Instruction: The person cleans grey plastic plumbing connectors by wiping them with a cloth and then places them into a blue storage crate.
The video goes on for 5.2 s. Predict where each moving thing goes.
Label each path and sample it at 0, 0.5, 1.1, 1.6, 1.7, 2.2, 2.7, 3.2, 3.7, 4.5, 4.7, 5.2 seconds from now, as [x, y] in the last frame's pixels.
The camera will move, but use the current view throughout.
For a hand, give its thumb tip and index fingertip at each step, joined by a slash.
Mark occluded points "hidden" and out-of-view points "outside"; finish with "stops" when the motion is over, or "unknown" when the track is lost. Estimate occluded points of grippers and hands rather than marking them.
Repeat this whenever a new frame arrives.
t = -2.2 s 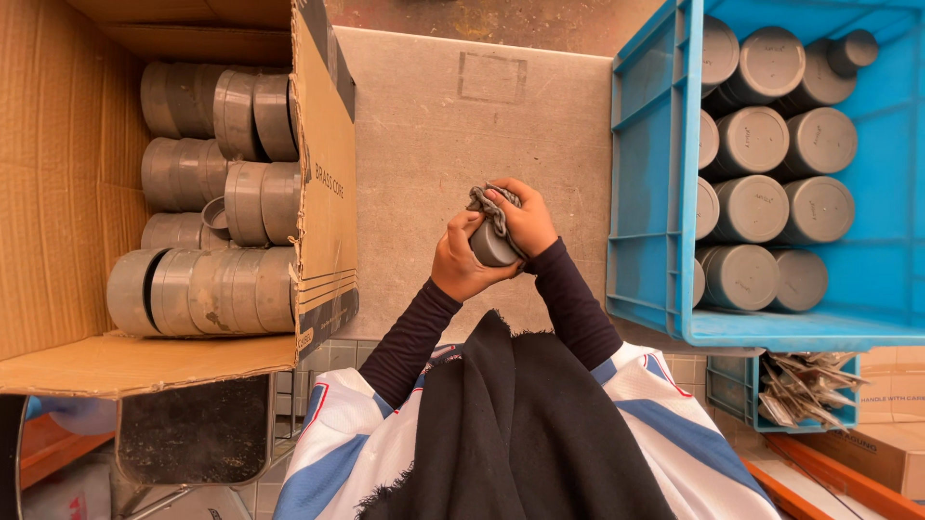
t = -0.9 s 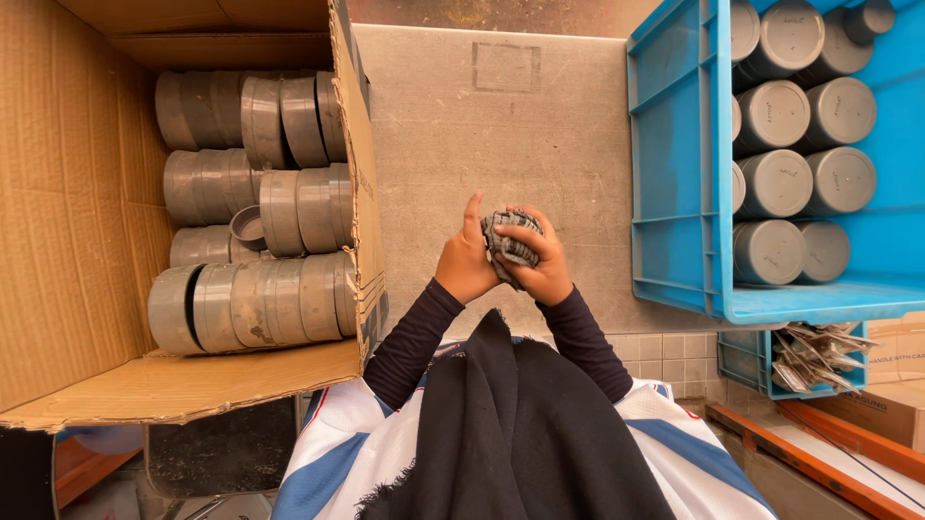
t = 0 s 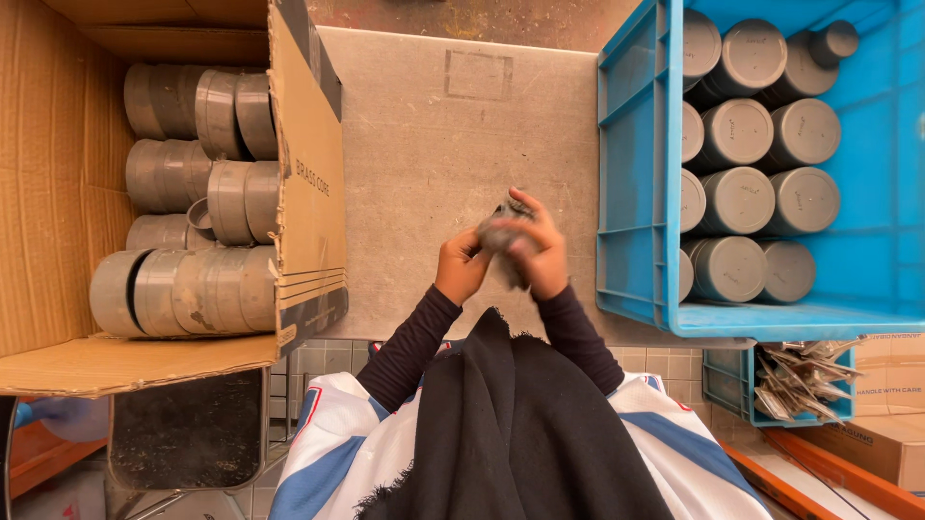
grey striped cloth: [506, 234] [529, 227] [536, 224] [492, 230] [500, 237] [528, 238] [478, 223] [513, 238] [526, 233] [520, 258] [509, 229] [509, 229]
small grey plastic cap: [490, 235] [523, 242] [530, 254] [474, 244] [483, 225] [490, 237] [491, 236] [493, 234] [519, 227] [524, 216] [605, 200] [812, 133]
left hand: [501, 243]/[504, 244] [514, 250]/[522, 248] [520, 257]/[529, 251] [472, 235]/[490, 231] [463, 231]/[487, 228] [466, 246]/[484, 245] [474, 243]/[482, 243] [472, 233]/[485, 241] [555, 265]/[528, 207] [556, 255]/[522, 194] [613, 242]/[605, 178] [864, 137]/[837, 89]
right hand: [510, 257]/[497, 231] [543, 208]/[540, 199] [537, 215]/[555, 216] [458, 283]/[470, 279] [462, 279]/[475, 280] [502, 247]/[537, 222] [437, 234]/[448, 222] [504, 198]/[495, 211] [538, 185]/[513, 194] [533, 248]/[549, 198] [603, 235]/[638, 185] [801, 141]/[847, 124]

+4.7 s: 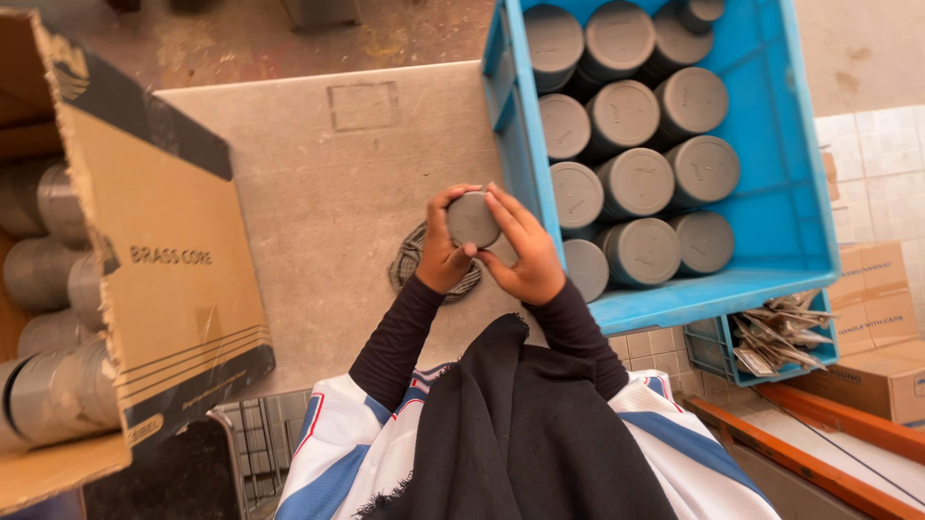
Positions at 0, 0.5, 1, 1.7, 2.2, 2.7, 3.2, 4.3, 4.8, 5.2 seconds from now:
small grey plastic cap: [474, 220] [672, 110] [701, 35] outside [676, 2] stops
small grey plastic cap: [66, 322] [66, 322] [66, 322] [66, 322] [66, 322] [66, 322] [66, 322] outside outside [170, 121]
left hand: [472, 266]/[464, 199] [702, 112]/[675, 66] [723, 35]/[703, 3] [697, 8]/outside outside [270, 15]/outside outside outside outside [239, 147]/[162, 74]
right hand: [474, 257]/[487, 204] [656, 123]/[694, 98] [701, 39]/[726, 17] [686, 8]/outside [659, 14]/outside [260, 16]/outside [2, 254]/outside [0, 285]/outside outside [205, 109]/[211, 87]

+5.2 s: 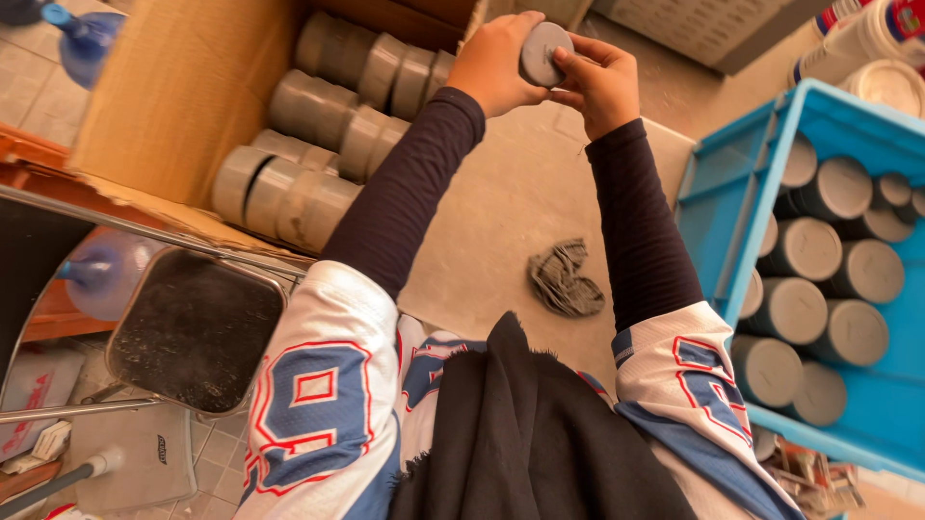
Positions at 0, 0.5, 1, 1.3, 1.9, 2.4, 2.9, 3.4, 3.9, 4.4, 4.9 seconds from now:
grey striped cloth: [565, 279] [565, 279] [565, 279] [606, 268] [548, 248] [546, 257] [543, 241] [542, 254] [537, 244] [547, 257] [560, 244]
small grey plastic cap: [545, 53] [552, 221] [533, 256] [535, 254] [522, 250] [526, 253] [521, 251] [526, 253] [530, 253] [538, 239] [548, 242]
left hand: [557, 99]/[552, 19] [564, 249]/[557, 204] [538, 282]/[539, 240] [539, 283]/[539, 241] [532, 275]/[527, 250] [530, 268]/[532, 245] [531, 273]/[525, 248] [526, 269]/[536, 243] [537, 277]/[534, 244] [548, 227]/[538, 241] [558, 228]/[543, 240]
right hand: [557, 59]/[557, 47] [546, 216]/[557, 208] [544, 259]/[550, 245] [577, 275]/[574, 259] [512, 243]/[514, 226] [518, 271]/[511, 258] [521, 231]/[516, 219] [518, 269]/[524, 255] [524, 229]/[532, 219] [548, 249]/[559, 230] [555, 253]/[565, 219]

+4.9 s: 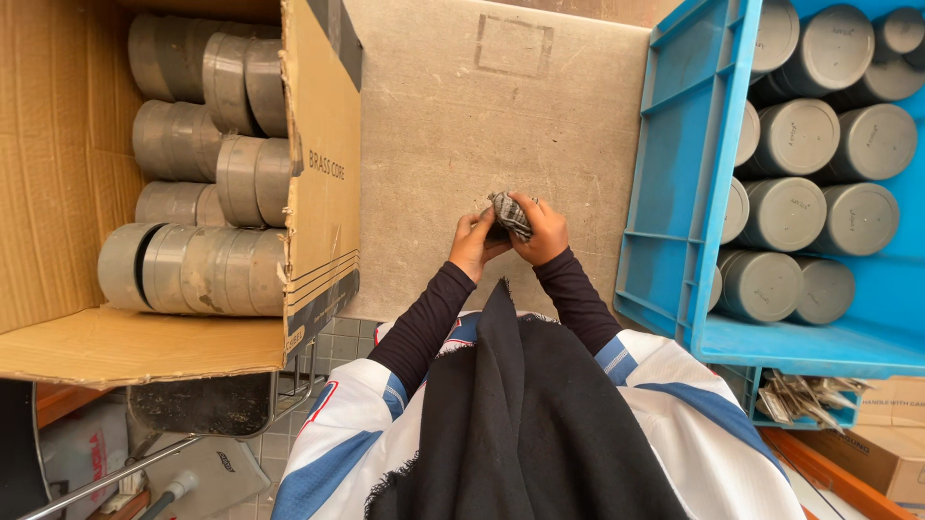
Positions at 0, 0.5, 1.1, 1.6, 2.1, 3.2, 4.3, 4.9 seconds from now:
grey striped cloth: [509, 215] [499, 217] [515, 230] [508, 241] [507, 240] [506, 234] [516, 223] [519, 223]
left hand: [499, 203]/[491, 213] [502, 220]/[483, 205] [496, 220]/[502, 206] [488, 229]/[509, 226] [492, 217]/[501, 234] [484, 214]/[500, 237] [496, 213]/[510, 212] [499, 218]/[506, 220]
right hand: [505, 227]/[504, 192] [500, 254]/[483, 217] [506, 223]/[503, 209] [514, 239]/[505, 227] [513, 243]/[502, 229] [511, 229]/[511, 212] [506, 224]/[512, 206] [504, 223]/[510, 211]

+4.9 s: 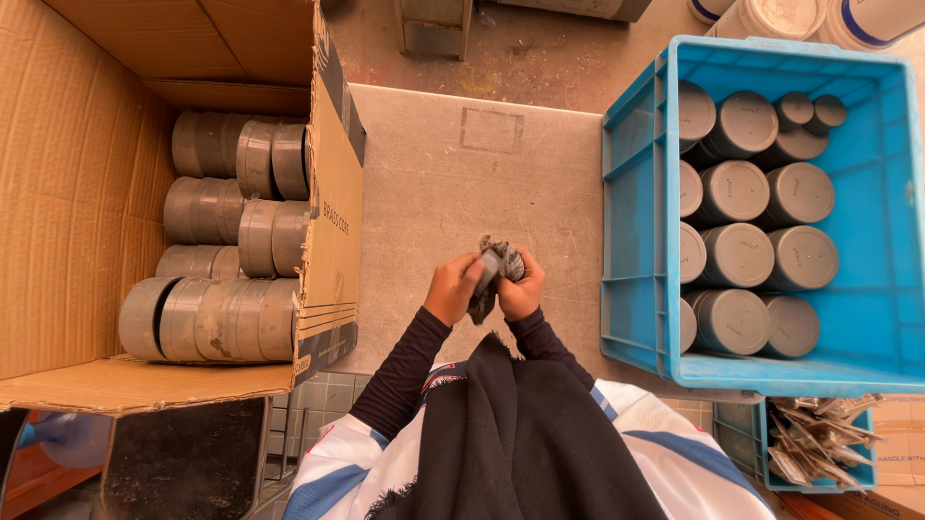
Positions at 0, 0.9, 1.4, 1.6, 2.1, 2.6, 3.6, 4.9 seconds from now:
left hand: [485, 264]/[492, 269] [482, 260]/[497, 279] [490, 261]/[496, 266] [492, 263]/[501, 290] [490, 265]/[497, 297] [482, 267]/[491, 280] [483, 286]/[498, 273] [486, 264]/[493, 273]

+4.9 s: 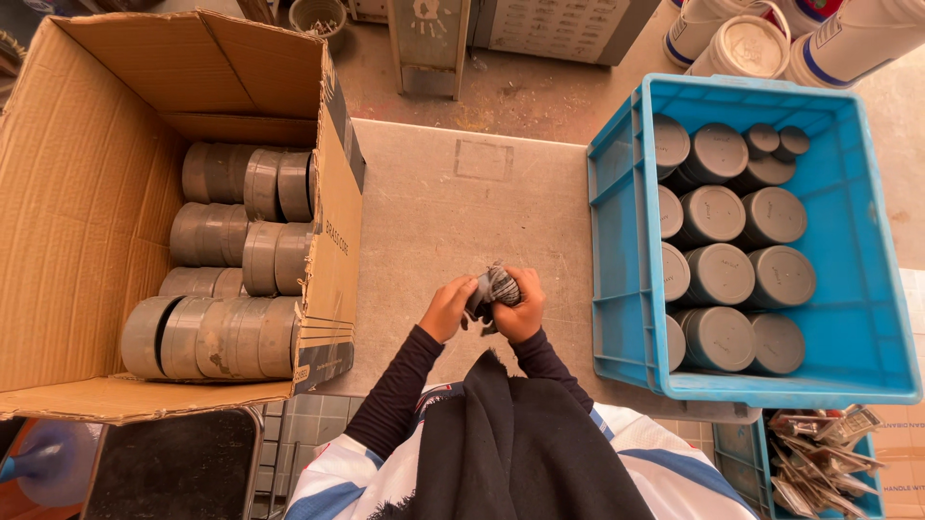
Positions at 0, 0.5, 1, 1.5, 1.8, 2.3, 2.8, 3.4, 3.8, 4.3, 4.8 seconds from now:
grey striped cloth: [500, 289] [500, 290] [492, 295] [497, 288] [501, 287] [494, 295] [499, 287] [499, 288] [499, 282] [467, 272] [499, 307]
small grey plastic cap: [480, 290] [481, 293] [477, 299] [478, 291] [481, 290] [479, 298] [481, 288] [480, 288] [481, 281] [485, 295] [489, 310]
left hand: [481, 283]/[487, 293] [478, 293]/[492, 296] [484, 287]/[489, 319] [478, 281]/[484, 297] [473, 278]/[485, 307] [483, 282]/[491, 306] [479, 283]/[492, 296] [482, 273]/[489, 284] [475, 272]/[491, 278] [453, 263]/[487, 270] [493, 277]/[500, 276]
right hand: [496, 294]/[498, 279] [479, 295]/[490, 283] [486, 305]/[486, 286] [495, 296]/[498, 279] [492, 294]/[499, 280] [493, 302]/[495, 287] [494, 291]/[504, 278] [494, 293]/[502, 277] [489, 285]/[497, 273] [446, 316]/[468, 264] [503, 279]/[496, 301]

